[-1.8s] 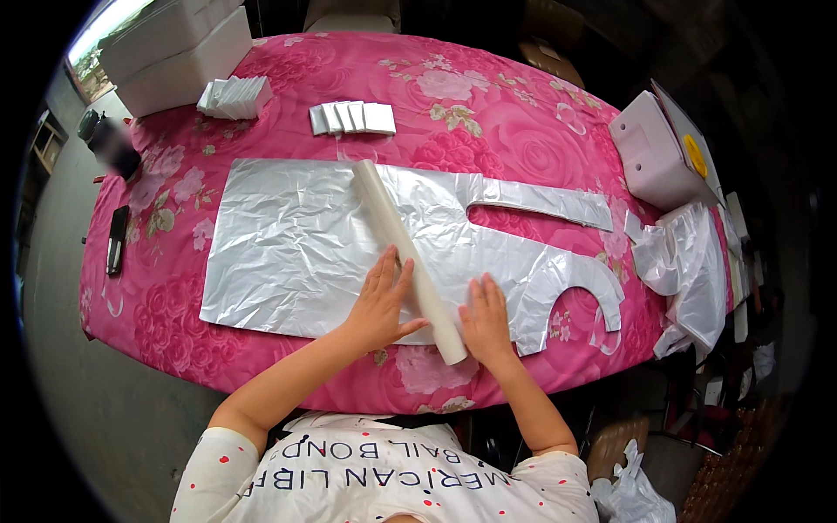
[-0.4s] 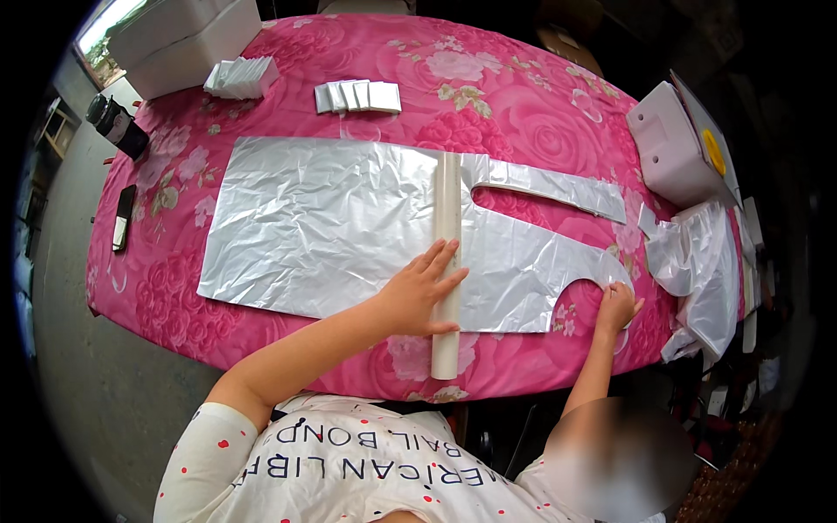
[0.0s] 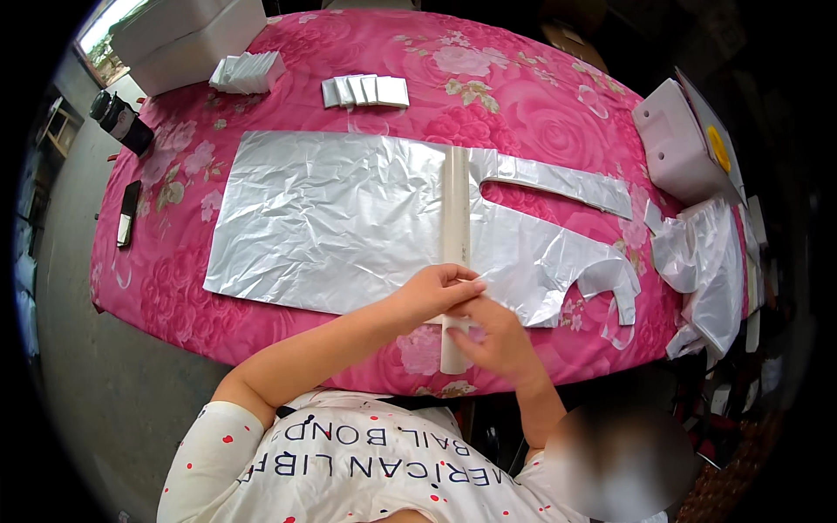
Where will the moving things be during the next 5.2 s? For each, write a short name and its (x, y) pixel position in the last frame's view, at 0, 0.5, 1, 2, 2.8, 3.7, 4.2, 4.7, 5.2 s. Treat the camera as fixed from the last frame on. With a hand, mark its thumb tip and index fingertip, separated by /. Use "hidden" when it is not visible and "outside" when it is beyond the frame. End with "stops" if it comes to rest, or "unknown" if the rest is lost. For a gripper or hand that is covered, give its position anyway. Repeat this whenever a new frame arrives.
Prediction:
white plastic tube: (455, 256) (457, 255) (465, 273) (458, 273) (458, 273) (325, 226) (246, 243) (258, 233) (302, 248)
thin white plastic apron: (386, 229) (363, 231) (364, 230) (370, 228) (338, 219) (327, 219) (252, 219) (271, 195) (309, 205)
left hand: (476, 285)/(473, 281) (261, 217)/(262, 206) (443, 275)/(448, 240) (440, 282)/(445, 242) (429, 274)/(433, 228) (226, 168)/(272, 172) (230, 324)/(215, 304) (225, 316)/(275, 310) (303, 343)/(314, 335)
right hand: (455, 329)/(455, 311) (439, 358)/(467, 353) (445, 369)/(468, 367) (640, 163)/(631, 148) (350, 267)/(356, 210) (264, 390)/(247, 366) (229, 261)/(225, 234) (231, 193)/(244, 194) (269, 240)/(283, 225)

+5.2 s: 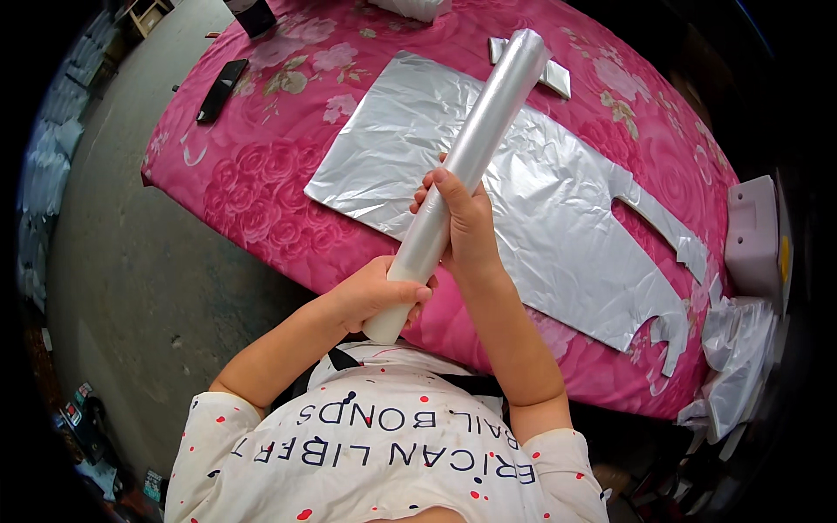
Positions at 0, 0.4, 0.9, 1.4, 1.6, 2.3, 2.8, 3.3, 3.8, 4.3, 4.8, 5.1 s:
white plastic tube: (451, 190) (458, 200) (423, 275) (417, 282) (410, 288) (486, 234) (492, 231) (599, 212) (514, 214) (537, 163) stops
thin white plastic apron: (471, 150) (485, 167) (456, 249) (442, 261) (470, 244) (501, 215) (514, 204) (505, 221) (501, 236) (491, 249) (483, 285) (477, 287)
left hand: (431, 290)/(432, 284) (433, 268)/(418, 250) (376, 327)/(375, 333) (374, 333)/(373, 335) (357, 351)/(362, 344) (453, 231)/(462, 209) (468, 329)/(497, 278) (471, 326)/(505, 278) (468, 351)/(500, 301) (439, 334)/(456, 322) (455, 319)/(481, 271) (466, 276)/(489, 248)
right hand: (440, 168)/(441, 158) (426, 204)/(439, 199) (549, 167)/(544, 167) (514, 202)/(517, 207) (565, 177)/(564, 183) (558, 154)/(556, 157) (563, 150)/(571, 141) (597, 219)/(610, 202) (520, 230)/(524, 200) (521, 243)/(508, 219) (502, 268)/(493, 247) (505, 270)/(498, 252)

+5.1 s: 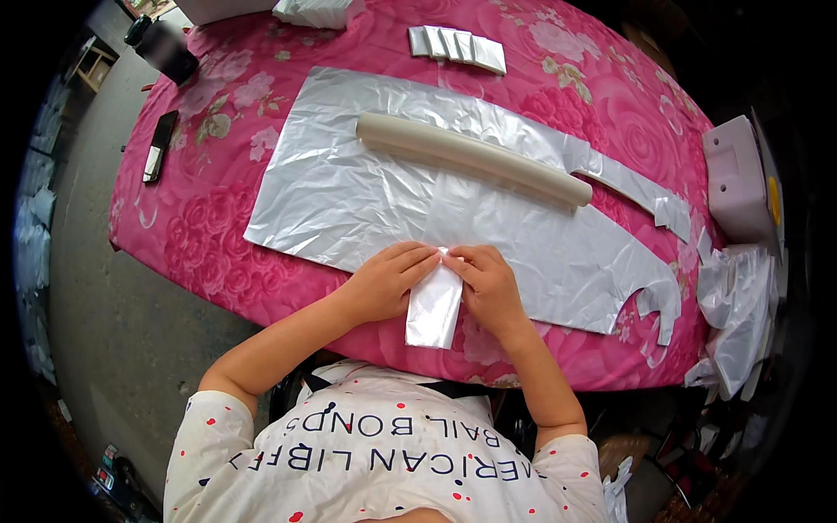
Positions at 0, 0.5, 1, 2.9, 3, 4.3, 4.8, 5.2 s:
thin white plastic apron: (434, 298) (456, 209) (458, 210) (454, 244) (454, 245) hidden (469, 79) (504, 68)
left hand: (421, 288)/(439, 256) (446, 278)/(446, 223) (447, 289)/(447, 228) (460, 274)/(450, 212) (462, 276)/(450, 212) (326, 364)/(332, 360) unknown
right hand: (461, 275)/(450, 259) (466, 229)/(466, 243) (461, 241)/(469, 241) (460, 239)/(467, 258) (460, 239)/(467, 258) (321, 364)/(313, 338) (476, 79)/(472, 86) (505, 67)/(527, 66)

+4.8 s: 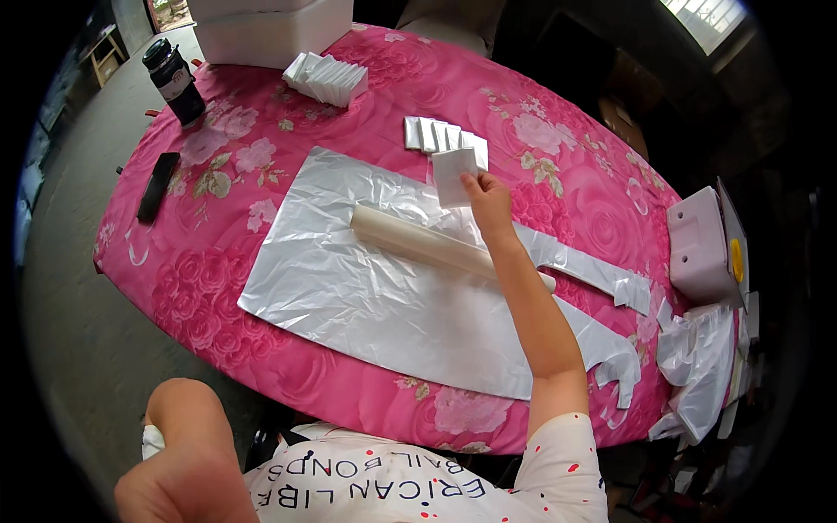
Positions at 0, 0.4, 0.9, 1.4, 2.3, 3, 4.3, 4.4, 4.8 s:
white plastic tube: (451, 251) (451, 251) (459, 283) (481, 325) (488, 329) (504, 337) stops
thin white plastic apron: (455, 178) (486, 162) stops
thin white plastic apron: (425, 285) (425, 285) (425, 285) (425, 285) (443, 290) (413, 275) (424, 277) (428, 279) (419, 279)
right hand: (461, 177)/(457, 182) (487, 161)/(508, 159) (487, 345)/(501, 318) (583, 348)/(603, 342) (451, 404)/(469, 389) (466, 418)/(484, 415) (656, 257)/(649, 241) (633, 228)/(621, 208) (406, 314)/(404, 243)

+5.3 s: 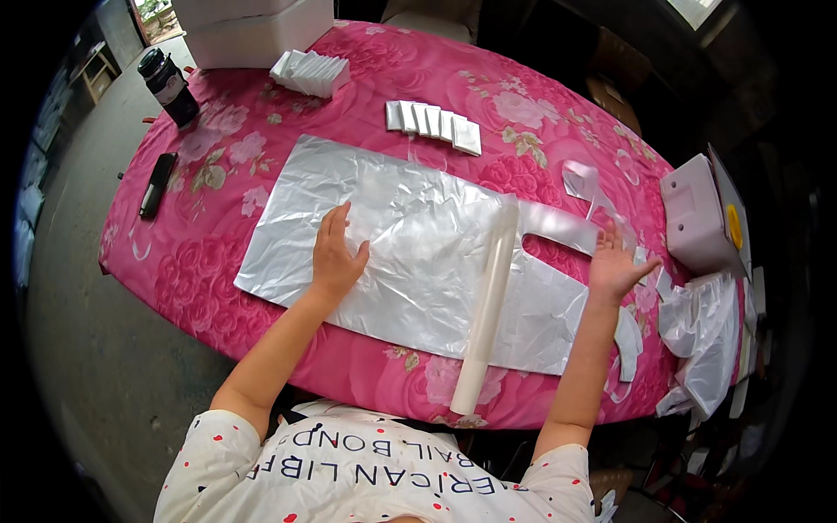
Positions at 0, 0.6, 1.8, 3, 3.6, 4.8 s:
white plastic tube: (489, 306) (487, 312) (340, 261) (342, 253) (356, 283) (350, 340)
thin white plastic apron: (405, 255) (406, 250) (344, 239) (351, 221) (367, 254) (368, 314)
left hand: (365, 246)/(347, 205) (446, 245)/(458, 210) (246, 290)/(251, 273) (311, 355)/(346, 344) (320, 320)/(347, 336) (317, 401)/(316, 394)
right hand: (656, 266)/(627, 232) (509, 308)/(517, 288) (347, 302)/(337, 259) (332, 219)/(333, 207) (334, 270)/(347, 256) (435, 241)/(436, 245)

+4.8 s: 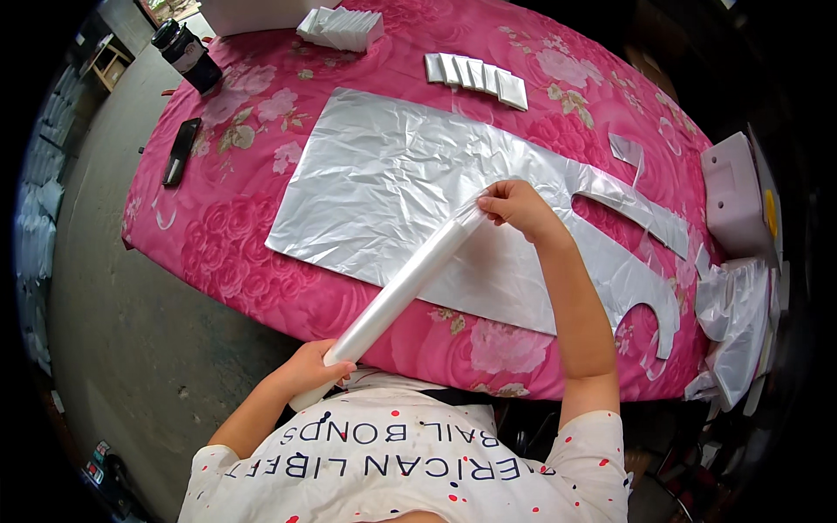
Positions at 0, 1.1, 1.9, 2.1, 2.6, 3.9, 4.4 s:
white plastic tube: (390, 302) (457, 252) (513, 238) (588, 217) (470, 246) (494, 178) (494, 178)
thin white plastic apron: (412, 275) (485, 216) (474, 232) (474, 234) (465, 262) (455, 315) (477, 228)
left hand: (353, 368)/(352, 360) (442, 329)/(465, 284) (463, 364)/(475, 302) (451, 364)/(483, 309) (446, 378)/(473, 329) (434, 301)/(457, 277) (453, 266)/(454, 227)
right hand: (483, 198)/(484, 202) (519, 169)/(518, 171) (532, 270)/(539, 235) (585, 259)/(603, 229) (500, 263)/(493, 232) (475, 291)/(466, 277) (483, 251)/(486, 269)

